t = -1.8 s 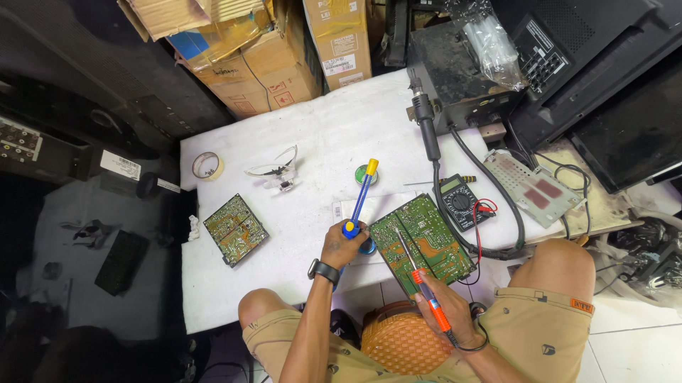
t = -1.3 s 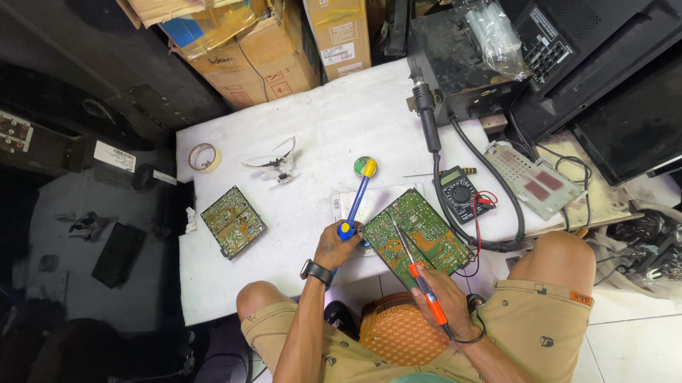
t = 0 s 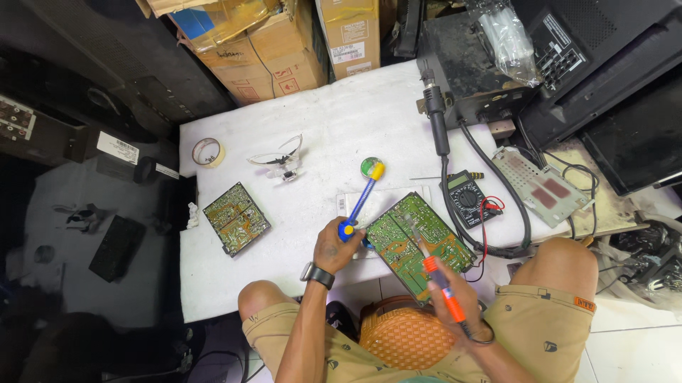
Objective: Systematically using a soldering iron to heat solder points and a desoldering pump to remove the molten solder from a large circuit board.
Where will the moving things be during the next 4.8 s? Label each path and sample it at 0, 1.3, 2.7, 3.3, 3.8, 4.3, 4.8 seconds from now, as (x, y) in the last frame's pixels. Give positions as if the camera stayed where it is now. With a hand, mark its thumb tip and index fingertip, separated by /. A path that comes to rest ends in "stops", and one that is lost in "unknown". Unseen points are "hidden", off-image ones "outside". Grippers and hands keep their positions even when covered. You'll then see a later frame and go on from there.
blue and yellow desoldering pump: (347, 228) (437, 336) (346, 230) stops
orange soldering iron: (440, 282) (494, 291) (418, 294) stops
left hand: (363, 231)/(354, 225) (484, 366)/(481, 324) (363, 236)/(360, 229) (363, 236)/(360, 230) (361, 230)/(358, 230) (362, 226)/(357, 227) (362, 234)/(355, 233)
right hand: (432, 286)/(430, 265) (493, 295)/(483, 267) (410, 297)/(408, 277) stops

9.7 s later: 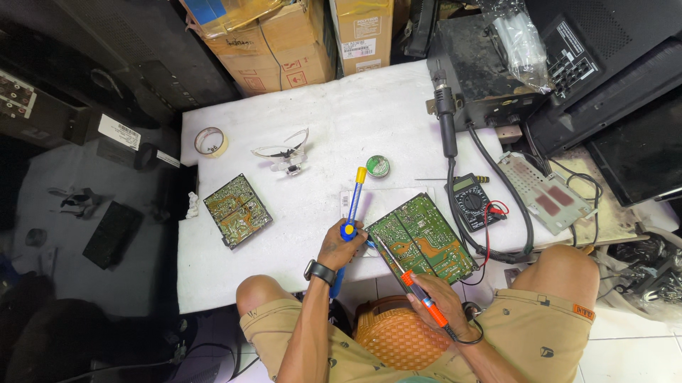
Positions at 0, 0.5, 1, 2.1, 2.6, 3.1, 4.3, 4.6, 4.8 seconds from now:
blue and yellow desoldering pump: (348, 229) (350, 229) (348, 228) (388, 313) (412, 320) (321, 221) (349, 231) stops
orange soldering iron: (420, 294) (419, 294) (419, 294) (476, 279) (456, 288) (425, 289) (422, 292) stops
left hand: (366, 232)/(362, 229) (367, 233)/(364, 230) (366, 230)/(362, 228) (390, 316)/(391, 303) (441, 339)/(436, 307) (343, 215)/(334, 212) (367, 231)/(364, 231) stops
right hand: (411, 297)/(413, 278) (409, 296)/(412, 277) (409, 296)/(412, 276) (471, 281)/(470, 257) (450, 294)/(444, 271) (419, 294)/(419, 270) (414, 297)/(413, 275) stops

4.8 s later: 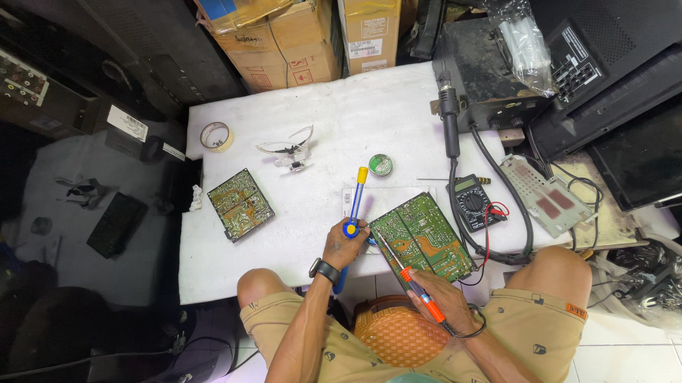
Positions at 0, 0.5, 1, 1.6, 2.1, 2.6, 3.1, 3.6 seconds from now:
blue and yellow desoldering pump: (351, 227) (351, 228) (330, 204) (351, 201) (336, 228) (359, 228) stops
left hand: (369, 229)/(366, 228) (368, 229)/(366, 228) (345, 204)/(335, 185) (369, 210)/(355, 188) (360, 225)/(344, 216) (375, 228)/(373, 225) stops

